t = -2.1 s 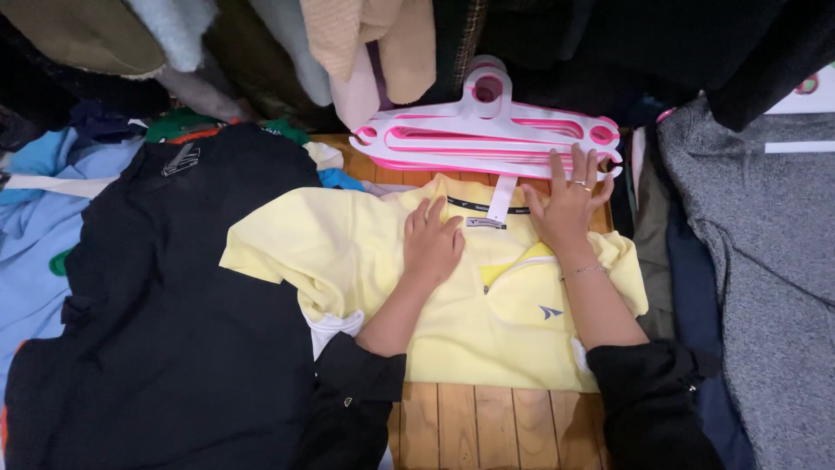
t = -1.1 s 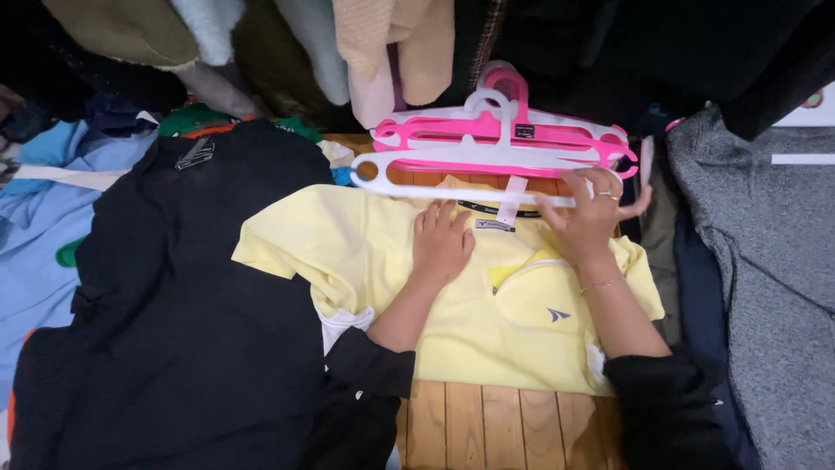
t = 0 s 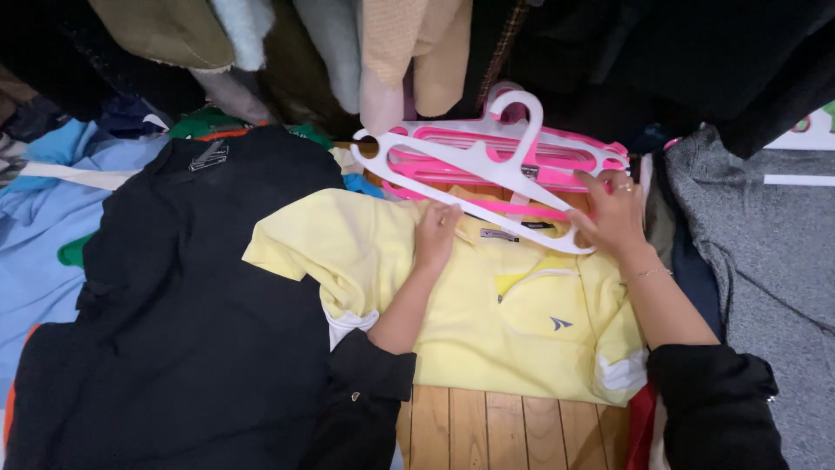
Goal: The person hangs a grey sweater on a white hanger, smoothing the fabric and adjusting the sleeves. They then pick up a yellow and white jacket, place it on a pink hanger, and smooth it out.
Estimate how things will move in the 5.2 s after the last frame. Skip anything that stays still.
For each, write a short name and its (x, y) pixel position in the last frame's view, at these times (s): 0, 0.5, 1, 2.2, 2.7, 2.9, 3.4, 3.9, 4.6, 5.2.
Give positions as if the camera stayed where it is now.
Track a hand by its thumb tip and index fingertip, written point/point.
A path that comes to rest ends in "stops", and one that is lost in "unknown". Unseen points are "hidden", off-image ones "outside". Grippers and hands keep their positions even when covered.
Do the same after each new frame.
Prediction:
white plastic hanger: (483, 174) (461, 184) (465, 185) (583, 207) (583, 212) (575, 220) (542, 220) (538, 220) (525, 215) (502, 219)
pink plastic hanger: (502, 172) (504, 151) (509, 141) stops
left hand: (458, 209)/(453, 207) (421, 207)/(422, 201) (426, 207)/(426, 203) (458, 223)/(448, 220) (437, 209)/(437, 202) (445, 209)/(441, 191) (514, 223)/(510, 190) (402, 199)/(388, 193) (384, 219)/(369, 174) (460, 265)/(458, 198)
right hand: (563, 214)/(577, 173) (601, 152)/(596, 136) (557, 161)/(560, 146) (655, 260)/(670, 230) (650, 265)/(666, 235) (647, 270)/(660, 238) (598, 270)/(609, 240) (593, 272)/(603, 240) (576, 269)/(586, 238) (545, 268)/(554, 240)

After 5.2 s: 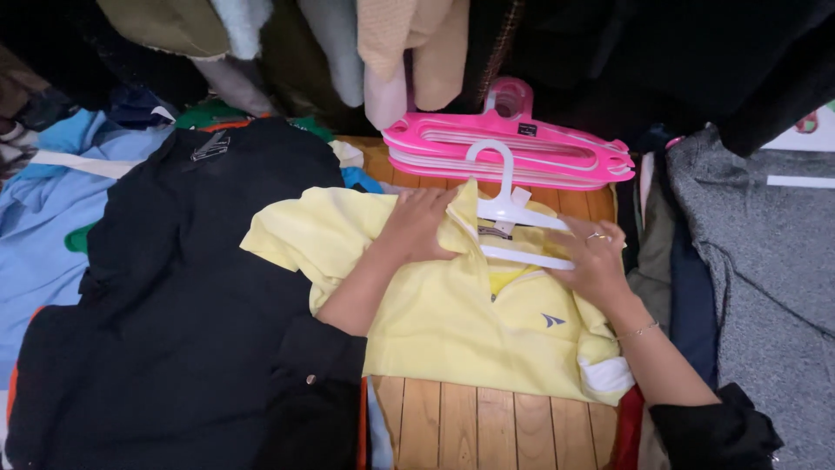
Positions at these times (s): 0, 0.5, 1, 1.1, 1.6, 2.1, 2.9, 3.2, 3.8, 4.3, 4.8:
yellow and white zip-collar shirt: (471, 300) (474, 297) (487, 290) (489, 289) (490, 291) (492, 291) (489, 300) (487, 300) (486, 299) (487, 292) (480, 294)
white plastic hanger: (498, 213) (501, 193) (492, 185) (493, 187) (497, 195) (496, 199) (503, 219) (505, 222) (506, 223) (514, 211) (508, 212)
left hand: (455, 258)/(455, 191) (452, 245)/(448, 178) (449, 240)/(438, 174) (448, 243)/(440, 176) (452, 248)/(444, 179) (451, 251)/(444, 185) (445, 267)/(451, 202) (449, 265)/(452, 201) (449, 266)/(455, 203) (436, 250)/(438, 190) (473, 255)/(479, 229)
right hand: (540, 264)/(549, 235) (528, 283)/(509, 263) (582, 268)/(608, 255) (588, 262)/(614, 254) (608, 250)/(633, 260) (621, 238)/(637, 218) (595, 243)/(603, 248) (559, 267)/(563, 273) (542, 273)/(550, 228) (589, 257)/(587, 216) (507, 290)/(499, 280)

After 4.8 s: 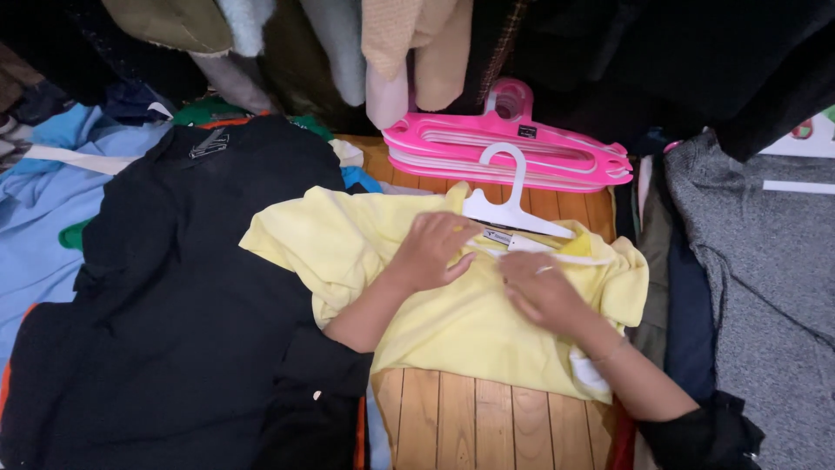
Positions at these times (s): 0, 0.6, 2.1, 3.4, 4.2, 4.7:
left hand: (474, 255)/(480, 230) (490, 302)/(481, 291) (491, 305)/(484, 300) (500, 298)/(491, 292) (502, 311)/(487, 308) (508, 328)/(491, 321)
right hand: (507, 291)/(500, 281) (497, 286)/(503, 276) (504, 286)/(507, 278) (501, 291)/(501, 289) (469, 217)/(472, 216) (473, 207)/(474, 209)

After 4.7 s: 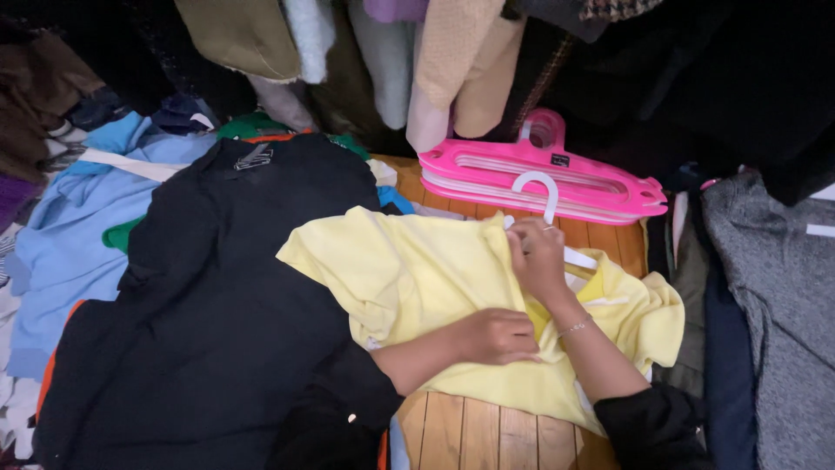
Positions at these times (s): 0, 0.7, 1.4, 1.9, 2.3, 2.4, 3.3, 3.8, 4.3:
left hand: (543, 359)/(524, 350) (534, 344)/(527, 332) (487, 245)/(495, 233) (484, 244)/(484, 247) (481, 241)/(481, 245) (479, 240)/(480, 243) (433, 211)/(441, 213) (472, 232)/(467, 218) (497, 265)/(486, 246)
right hand: (509, 234)/(509, 235) (535, 221)/(534, 220) (499, 247)/(498, 251) (493, 249)/(494, 250) (496, 254)/(492, 255) (496, 254)/(491, 256) (515, 288)/(507, 284) (576, 308)/(572, 300) (616, 287)/(635, 272)

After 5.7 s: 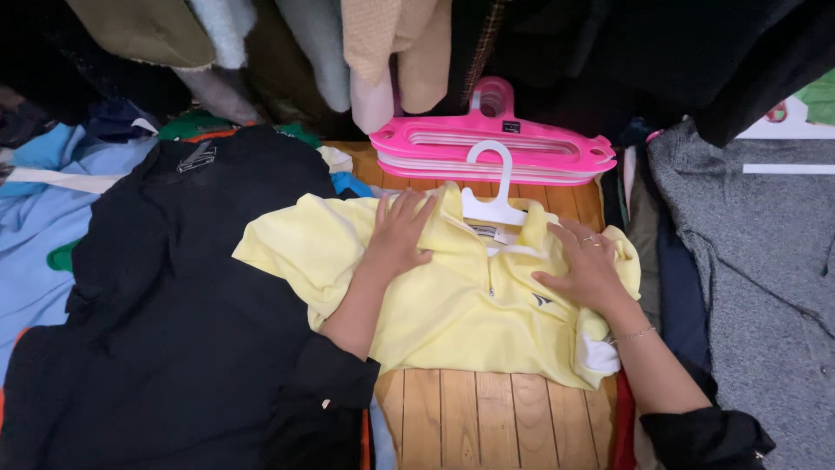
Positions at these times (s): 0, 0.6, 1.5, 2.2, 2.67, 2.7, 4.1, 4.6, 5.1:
yellow and white zip-collar shirt: (470, 298) (470, 284) (614, 345) (807, 293) (736, 282) (738, 280) (765, 281) (767, 288) (761, 291)
white plastic hanger: (496, 211) (488, 177) (663, 222) outside outside outside (818, 130) stops
left hand: (426, 256)/(435, 198) (427, 242)/(412, 179) (581, 287)/(577, 216) (788, 202)/(789, 126) (746, 190)/(755, 126) (754, 185)/(766, 119) (805, 386)/(828, 378) (727, 392)/(717, 355) (684, 369)/(701, 375)
right hand: (537, 277)/(549, 226) (574, 311)/(580, 267) (748, 380)/(734, 321) outside outside outside outside outside outside

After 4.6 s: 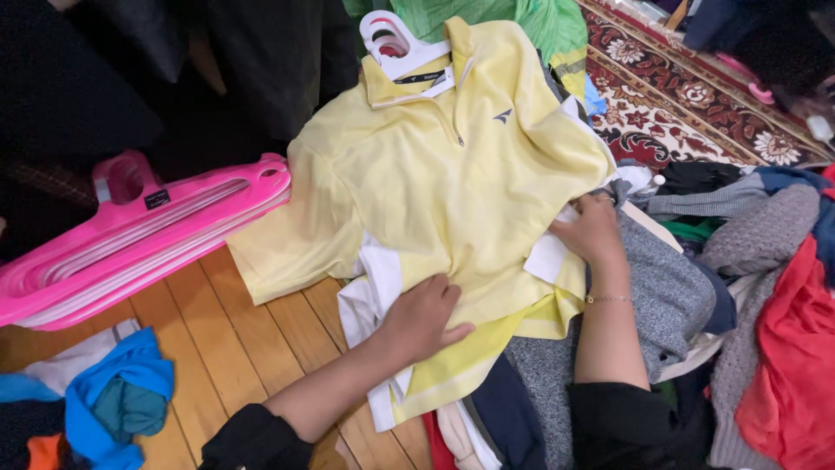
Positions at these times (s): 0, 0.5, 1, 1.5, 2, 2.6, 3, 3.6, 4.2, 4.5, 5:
yellow and white zip-collar shirt: (459, 211) (462, 214) (478, 217) (474, 220) (502, 245) (491, 248) (489, 243) (491, 243) (488, 235) (488, 247) (492, 243)
left hand: (470, 328)/(452, 298) (439, 328)/(449, 326) (525, 379)/(528, 353) (503, 393)/(513, 369) outside/(610, 439) (383, 273)/(363, 238) (342, 250)/(350, 232) (324, 222)/(315, 201) (327, 269)/(301, 264) (324, 279)/(339, 286) (272, 230)/(227, 254)
right hand: (542, 222)/(567, 205) (653, 191)/(651, 196) (716, 185)/(708, 211) (688, 224)/(675, 213) (719, 238)/(722, 229) (585, 125)/(599, 124) (608, 107)/(608, 101) (517, 128)/(531, 106) (440, 147)/(460, 125) (347, 209)/(351, 171) (341, 232)/(341, 190)

